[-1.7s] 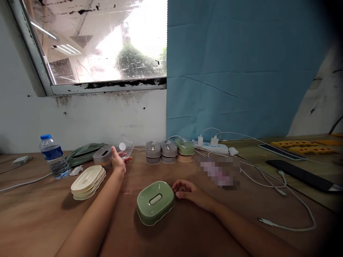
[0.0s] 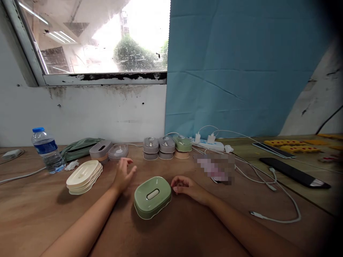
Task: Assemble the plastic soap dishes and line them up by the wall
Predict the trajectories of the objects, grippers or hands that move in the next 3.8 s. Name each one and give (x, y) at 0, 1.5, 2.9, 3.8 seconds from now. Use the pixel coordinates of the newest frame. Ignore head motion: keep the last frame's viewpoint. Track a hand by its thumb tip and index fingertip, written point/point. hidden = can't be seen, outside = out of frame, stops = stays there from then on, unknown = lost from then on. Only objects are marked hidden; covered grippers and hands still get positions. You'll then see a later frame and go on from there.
green slotted soap dish: (153, 196) (158, 187) (118, 172) (110, 174)
cream plastic tray: (153, 196) (159, 188) (165, 191) (163, 189)
left hand: (133, 166)/(132, 163) (158, 210)/(149, 182) (124, 176)/(113, 174) (155, 203)/(149, 181)
right hand: (173, 189)/(173, 187) (174, 191)/(170, 188) (176, 179)/(173, 179) (176, 183)/(173, 184)

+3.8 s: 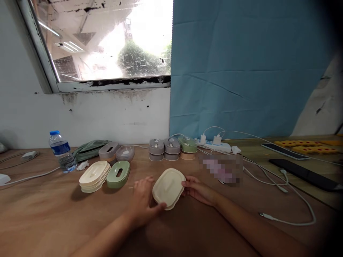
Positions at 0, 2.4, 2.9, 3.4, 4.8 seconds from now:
cream plastic tray: (169, 188) (95, 169) (96, 170) (96, 170) (93, 170)
left hand: (162, 202)/(155, 181) (98, 174)/(92, 170) unknown
right hand: (182, 183)/(179, 184) (181, 182)/(181, 185) (181, 182)/(180, 185) (181, 182)/(181, 185) (185, 177)/(190, 179)

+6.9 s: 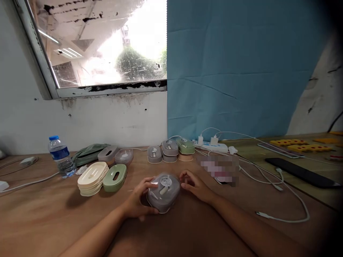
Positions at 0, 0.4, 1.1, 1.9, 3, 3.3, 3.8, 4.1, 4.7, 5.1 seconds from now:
clear plastic lid: (163, 188) (167, 193) (150, 178) (149, 179) (126, 154) stops
gray slotted soap dish: (163, 194) (167, 199) (166, 198) (166, 199) (167, 199) (167, 199) (167, 199) (167, 200) (168, 194) (175, 191)
cream plastic tray: (163, 194) (167, 199) (166, 198) (166, 199) (166, 199) (167, 199) (167, 198) (166, 199) (167, 194) (175, 193)
left hand: (156, 214)/(157, 188) (159, 218)/(157, 193) (145, 182)/(146, 178) (141, 193)/(144, 192) (124, 155)/(124, 155) (125, 157)/(124, 157) (124, 158)/(124, 158) (139, 160)/(138, 154) (175, 204)/(167, 179) (181, 197)/(169, 179)
right hand: (180, 184)/(181, 180) (182, 205)/(175, 177) (181, 208)/(174, 177) (183, 210)/(174, 182) (184, 211)/(174, 182) (184, 210)/(174, 182) (184, 210)/(174, 182) (184, 210)/(174, 182) (182, 203)/(176, 177) (190, 188)/(183, 178)

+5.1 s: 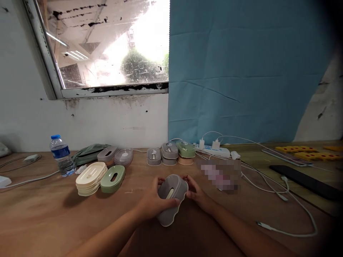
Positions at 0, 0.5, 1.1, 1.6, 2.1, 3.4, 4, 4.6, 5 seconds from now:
gray slotted soap dish: (171, 196) (167, 191) (116, 171) (114, 173) (112, 173) (110, 175) stops
cream plastic tray: (171, 198) (167, 194) (174, 192) (174, 192) (175, 192) (175, 194) (175, 190) (132, 165) (138, 174)
left hand: (177, 201)/(166, 182) (176, 198)/(163, 179) (128, 171)/(115, 163) (124, 172)/(115, 163) (124, 172)/(113, 164) (135, 163)/(125, 159) (168, 207)/(174, 201) (135, 177)/(133, 177) (144, 187)/(142, 182)
right hand: (187, 192)/(181, 182) (181, 182)/(179, 189) (186, 177)/(182, 179) (187, 176)/(183, 179) (187, 176)/(183, 179) (187, 178)/(184, 178) (186, 175)/(185, 178) (184, 176)/(186, 179) unknown

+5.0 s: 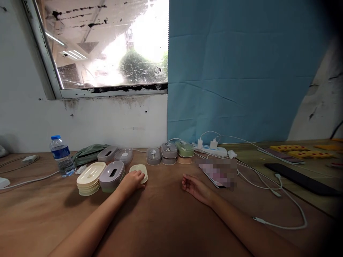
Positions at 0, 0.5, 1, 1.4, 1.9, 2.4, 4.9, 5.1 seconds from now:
cream plastic tray: (138, 173) (138, 165) (139, 159) stops
clear plastic lid: (154, 153) (154, 153) (154, 153) (154, 154) (155, 162) (161, 195) (124, 154) (124, 154)
gray slotted soap dish: (154, 157) (154, 157) (154, 157) (155, 157) (156, 167) (161, 202) (158, 203) (157, 203)
left hand: (144, 186)/(142, 182) (140, 172)/(141, 173) (139, 166)/(141, 165) (152, 166)/(153, 155) (158, 179)/(158, 163) (159, 218)/(154, 181) (120, 154)/(123, 151) (121, 156)/(125, 155)

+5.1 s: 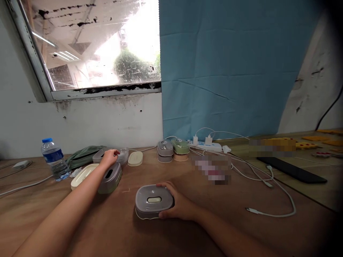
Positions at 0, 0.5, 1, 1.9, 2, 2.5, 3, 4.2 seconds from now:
gray slotted soap dish: (154, 201) (158, 200) (163, 181) (105, 168) (104, 169) (106, 172) (106, 175) (106, 175)
cream plastic tray: (154, 201) (156, 201) (163, 186) (168, 190) (168, 190) (168, 192) (168, 193) (146, 156)
left hand: (117, 156)/(121, 155) (153, 218)/(164, 183) (165, 195)/(162, 169) (121, 162)/(103, 155) (116, 163)/(99, 157) (120, 166)/(102, 155) (129, 164)/(120, 157) (149, 170)/(153, 170)
right hand: (162, 221)/(157, 186) (164, 221)/(160, 180) (170, 190)/(170, 165) (175, 178)/(172, 168) (175, 178)/(172, 168) (175, 179)/(170, 169) (175, 180)/(170, 171) (177, 172)/(176, 175)

